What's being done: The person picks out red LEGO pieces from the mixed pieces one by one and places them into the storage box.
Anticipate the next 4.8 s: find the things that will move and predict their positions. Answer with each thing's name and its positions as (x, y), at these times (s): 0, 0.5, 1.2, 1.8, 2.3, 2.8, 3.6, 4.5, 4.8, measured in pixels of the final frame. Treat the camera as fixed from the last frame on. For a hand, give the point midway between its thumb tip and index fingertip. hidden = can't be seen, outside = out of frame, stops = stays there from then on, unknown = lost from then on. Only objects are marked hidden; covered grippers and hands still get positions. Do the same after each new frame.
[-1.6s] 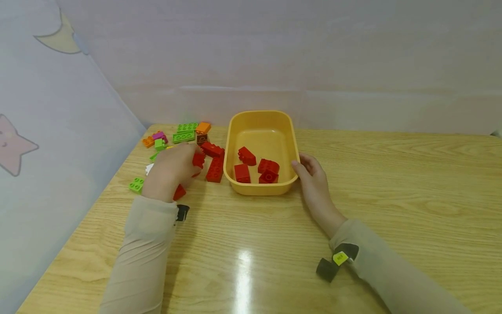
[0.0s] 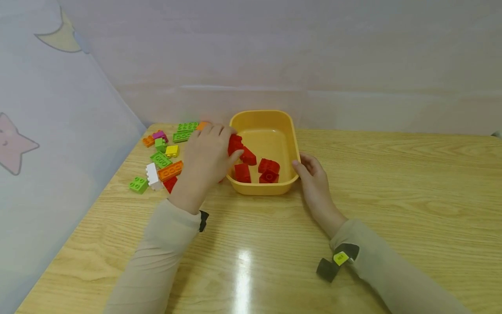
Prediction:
small red LEGO brick: hidden (249, 158) (255, 166) stops
long red LEGO brick: hidden hidden hidden hidden (217, 174) (217, 174) (219, 164) stops

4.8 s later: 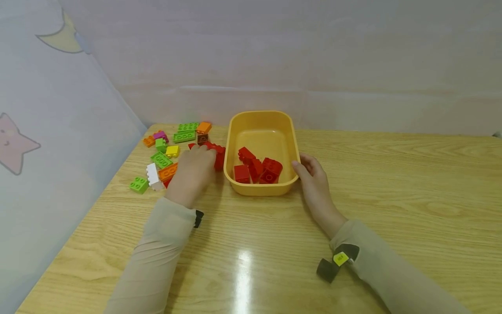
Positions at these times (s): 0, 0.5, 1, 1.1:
long red LEGO brick: (220, 162) (219, 155) (212, 149) (211, 147)
left hand: (217, 166) (218, 159) (211, 147) (211, 146)

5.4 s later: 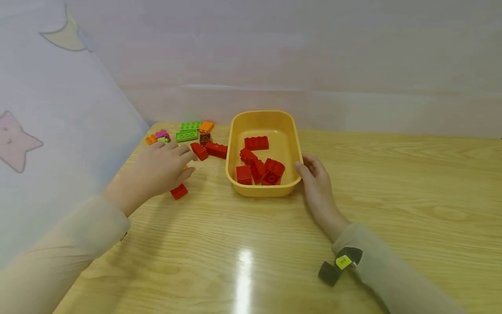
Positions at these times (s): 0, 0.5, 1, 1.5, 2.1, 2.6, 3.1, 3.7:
flat red LEGO plate: (178, 190) (178, 190) (181, 190) (182, 190) (186, 189) (196, 183) (207, 167) (231, 137)

